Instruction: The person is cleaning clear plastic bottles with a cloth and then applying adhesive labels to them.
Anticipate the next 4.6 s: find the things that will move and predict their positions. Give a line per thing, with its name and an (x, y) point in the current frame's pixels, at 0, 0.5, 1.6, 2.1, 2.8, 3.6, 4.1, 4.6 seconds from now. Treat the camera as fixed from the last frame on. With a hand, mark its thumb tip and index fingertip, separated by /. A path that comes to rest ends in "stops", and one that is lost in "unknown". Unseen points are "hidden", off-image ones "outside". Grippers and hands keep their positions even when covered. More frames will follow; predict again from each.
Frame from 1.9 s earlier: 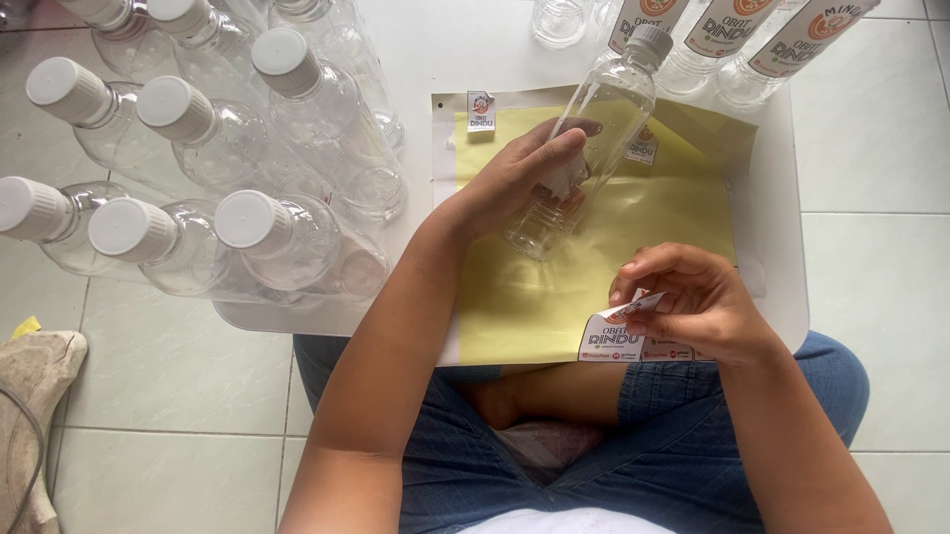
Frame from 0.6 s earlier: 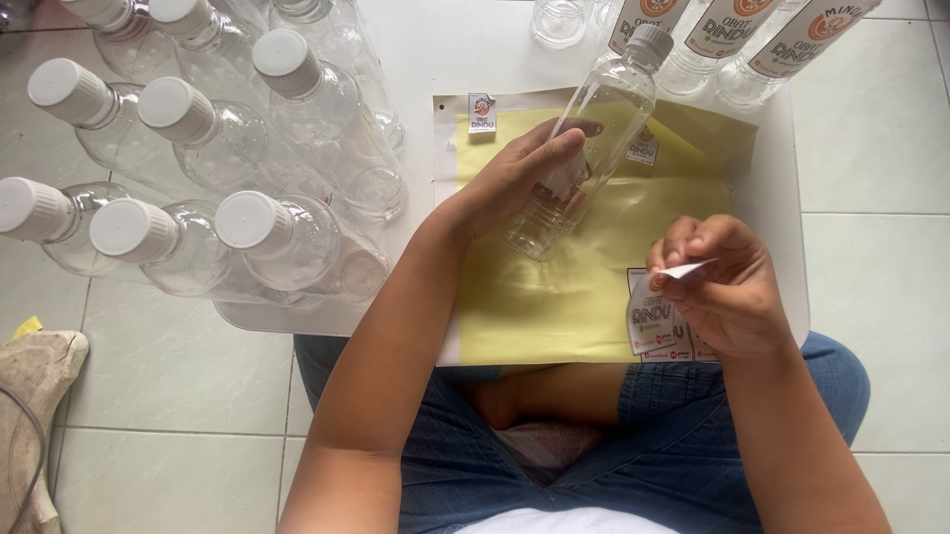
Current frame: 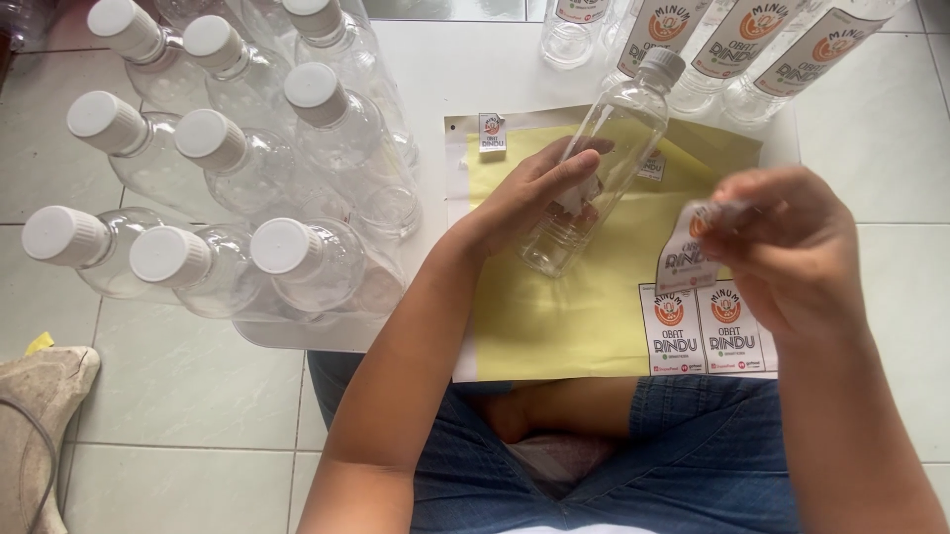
clear plastic bottle with white cap: (601, 163) (561, 112) (555, 103) (563, 109) (570, 106) (574, 105) stops
white Minum Obat Rindu adhesive label: (692, 245) (636, 121) (645, 120) (604, 148) stops
small white cloth: (574, 196) (551, 144) hidden hidden hidden hidden hidden hidden
left hand: (588, 162)/(608, 150) (547, 116)/(568, 90) (546, 119)/(541, 75) (549, 123)/(541, 78) (557, 128)/(542, 72) (562, 132)/(545, 73) (569, 144)/(549, 73) (586, 158)/(547, 75)
right hand: (720, 250)/(739, 195) (658, 103)/(681, 56) (658, 119)/(682, 76) (631, 118)/(651, 105) (632, 117)/(659, 99) (634, 116)/(662, 99) (627, 121)/(658, 103) (618, 128)/(658, 104)

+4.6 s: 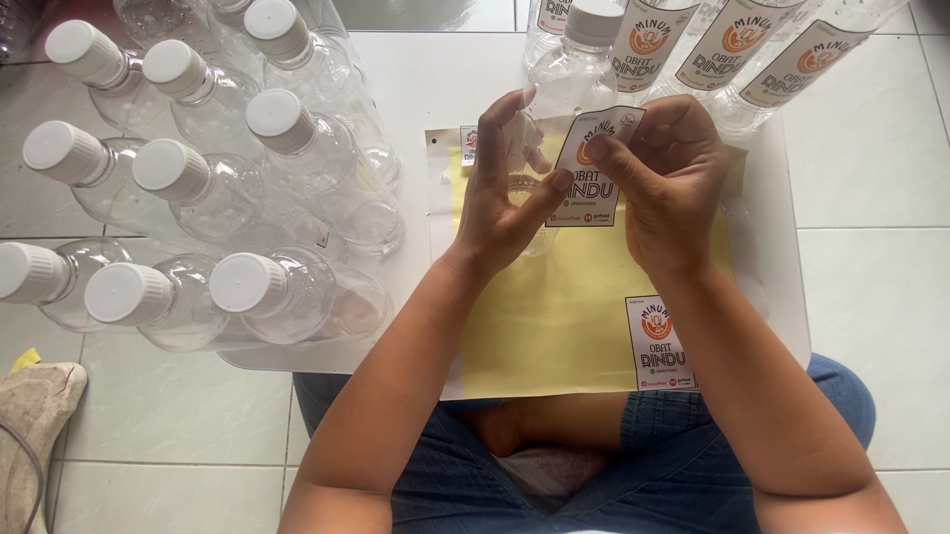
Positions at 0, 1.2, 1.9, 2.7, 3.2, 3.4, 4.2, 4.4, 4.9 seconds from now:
clear plastic bottle with white cap: (560, 126) (523, 122) (530, 120) (549, 133) (551, 133) (550, 133) (552, 138) stops
white Minum Obat Rindu adhesive label: (589, 168) (533, 119) (539, 114) (561, 134) (557, 134) (556, 134) (559, 147) (553, 156) (561, 160)
left hand: (568, 181)/(527, 97) (513, 149)/(505, 89) (527, 173)/(509, 81) (530, 144)/(532, 85) (540, 152)/(541, 95) (535, 149)/(542, 97) (545, 162)/(542, 103) (523, 142)/(539, 108) (538, 150)/(544, 100)
right hand: (599, 154)/(638, 130) (568, 168)/(584, 146) (573, 162)/(586, 145) (578, 156)/(578, 104) (558, 179)/(554, 102) (562, 176)/(558, 104) (563, 171)/(555, 108) (565, 165)/(555, 115) (583, 151)/(563, 111)

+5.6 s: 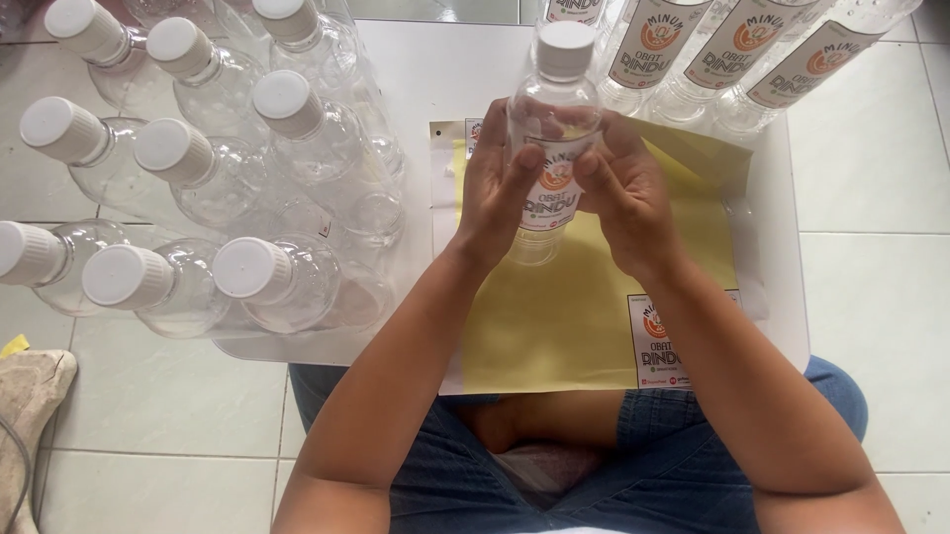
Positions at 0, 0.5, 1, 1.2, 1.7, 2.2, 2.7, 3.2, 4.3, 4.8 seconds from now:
clear plastic bottle with white cap: (551, 151) (553, 155) (558, 156) (556, 155) (559, 155) (554, 143) (545, 142) (548, 130) (565, 137) (587, 143)
white Minum Obat Rindu adhesive label: (554, 181) (553, 186) (561, 188) (558, 188) (559, 184) (559, 155) (548, 147) (549, 127) (574, 152) (590, 176)
left hand: (536, 149)/(548, 115) (527, 153)/(552, 111) (561, 169)/(554, 104) (554, 169)/(552, 110) (549, 157)/(556, 113) (546, 145)/(547, 85) (547, 142)/(547, 96) (549, 145)/(541, 86) (544, 142)/(541, 73) (583, 170)/(559, 84)
right hand: (588, 156)/(563, 114) (601, 151)/(566, 125) (592, 159)/(564, 130) (585, 164)/(563, 128) (588, 162)/(565, 126) (575, 163)/(562, 118) (564, 174)/(559, 120) (579, 154)/(569, 105) (591, 146)/(585, 99) (610, 141)/(603, 93)

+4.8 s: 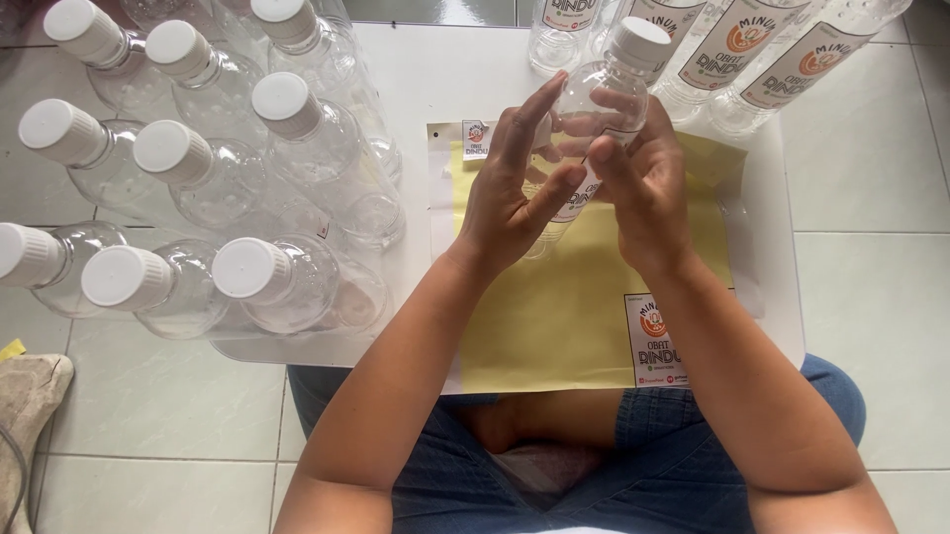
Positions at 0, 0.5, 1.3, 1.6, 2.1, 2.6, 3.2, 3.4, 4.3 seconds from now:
clear plastic bottle with white cap: (585, 142) (583, 143) (542, 130) (546, 130) (540, 132) (555, 146) (537, 131) (536, 132) (559, 152)
white Minum Obat Rindu adhesive label: (588, 175) (591, 169) (546, 135) (550, 133) (539, 130) (550, 143) (534, 130) (535, 130) (555, 155)
small white cloth: hidden hidden hidden hidden hidden hidden (595, 140) (593, 147) (623, 138)
left hand: (581, 169)/(557, 83) (593, 185)/(555, 83) (539, 142)/(533, 74) (549, 154)/(534, 81) (557, 163)/(539, 88) (557, 171)/(557, 106) (532, 139)/(547, 103) (529, 136)/(539, 95) (562, 156)/(567, 119)
right hand: (608, 141)/(600, 92) (645, 126)/(599, 95) (548, 204)/(565, 93) (553, 189)/(564, 95) (599, 137)/(584, 99) (564, 160)/(577, 142) (598, 140)/(613, 122) (586, 151)/(591, 124) (607, 137)/(612, 115)

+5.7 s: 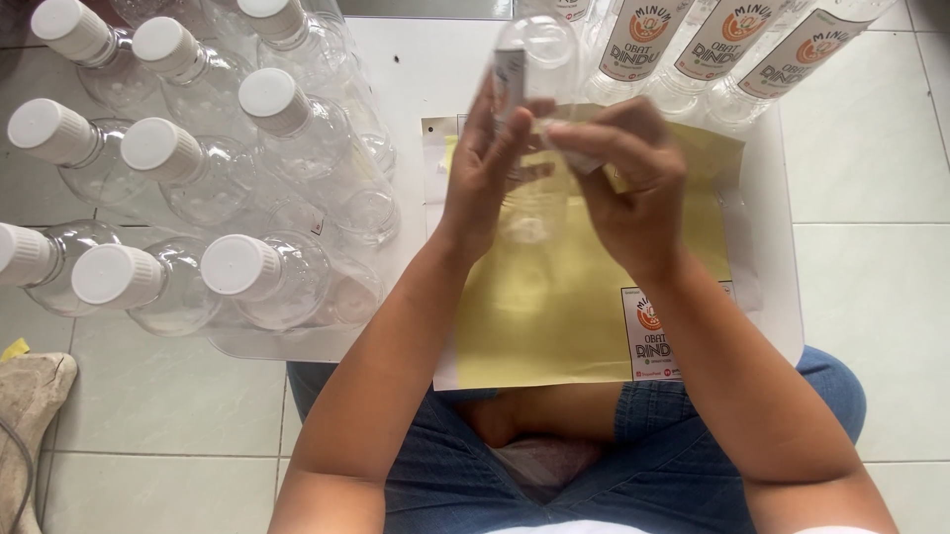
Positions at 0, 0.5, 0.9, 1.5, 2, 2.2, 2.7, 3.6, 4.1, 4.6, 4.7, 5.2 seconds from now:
clear plastic bottle with white cap: (534, 119) (543, 123) (564, 133) (541, 119) (558, 126) (509, 111) (557, 129) (546, 118) (564, 128) (529, 118) (534, 118) (564, 133)
white Minum Obat Rindu adhesive label: (509, 89) (516, 98) (544, 121) (510, 102) (534, 117) (482, 92) (535, 121) (534, 111) (560, 122) (531, 108) (538, 110) (567, 124)
small white cloth: (574, 150) (565, 169) (630, 121) (559, 177) (621, 121) (546, 195) (586, 151) (575, 166) (633, 119) (547, 186) (552, 184) (621, 117)
left hand: (521, 121)/(510, 59) (522, 122)/(528, 68) (571, 161)/(539, 77) (522, 123)/(527, 70) (562, 152)/(533, 76) (500, 115)/(495, 75) (557, 149)/(549, 86) (537, 130)/(537, 68) (563, 152)/(529, 68) (509, 114)/(518, 64) (514, 116)/(524, 65) (558, 145)/(548, 79)
right hand: (563, 151)/(558, 137) (554, 164)/(542, 152) (606, 120)/(608, 91) (551, 167)/(534, 161) (595, 119)/(595, 102) (542, 194)/(521, 189) (571, 145)/(566, 130) (557, 159)/(554, 152) (606, 116)/(614, 96) (543, 188)/(527, 180) (549, 184)/(533, 171) (592, 118)/(595, 98)

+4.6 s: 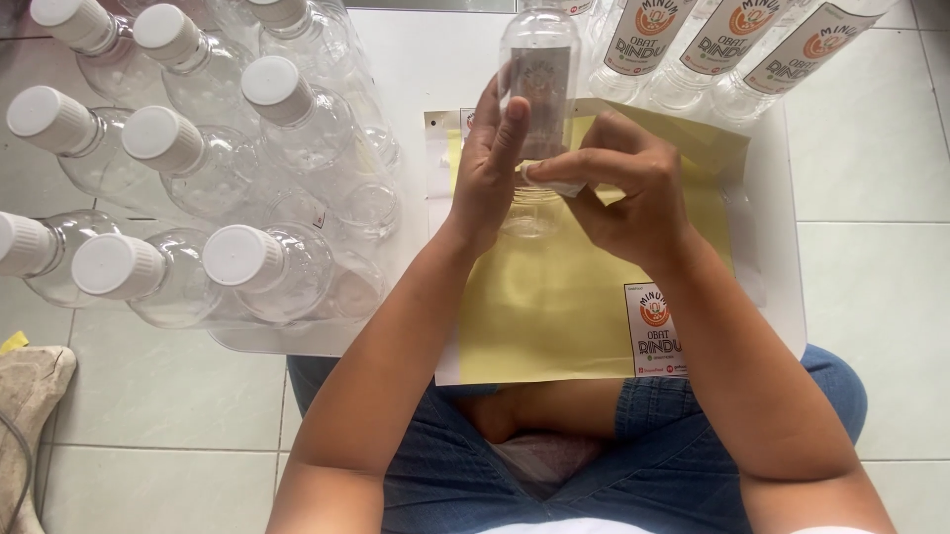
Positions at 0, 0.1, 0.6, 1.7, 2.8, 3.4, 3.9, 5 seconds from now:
clear plastic bottle with white cap: (536, 114) (541, 114) (571, 130) (533, 117) (530, 113) (497, 102) (499, 93) (507, 88)
white Minum Obat Rindu adhesive label: (539, 104) (546, 106) (574, 121) (554, 105) (563, 97) (513, 76) (506, 71) (502, 68)
small white cloth: (554, 182) (559, 181) (630, 114) (553, 193) (551, 182) (538, 221) (549, 217) (550, 210)
left hand: (517, 110)/(525, 59) (522, 112)/(532, 61) (565, 141)/(556, 76) (504, 109)/(532, 70) (510, 113)/(526, 63) (477, 105)/(486, 57) (460, 98)/(501, 55) (486, 104)/(520, 80)
right hand: (550, 185)/(534, 176) (556, 181)/(540, 168) (600, 114)/(604, 94) (549, 194)/(534, 186) (548, 181)/(532, 167) (537, 217)/(516, 209) (548, 210)/(522, 207) (551, 210)/(527, 204)

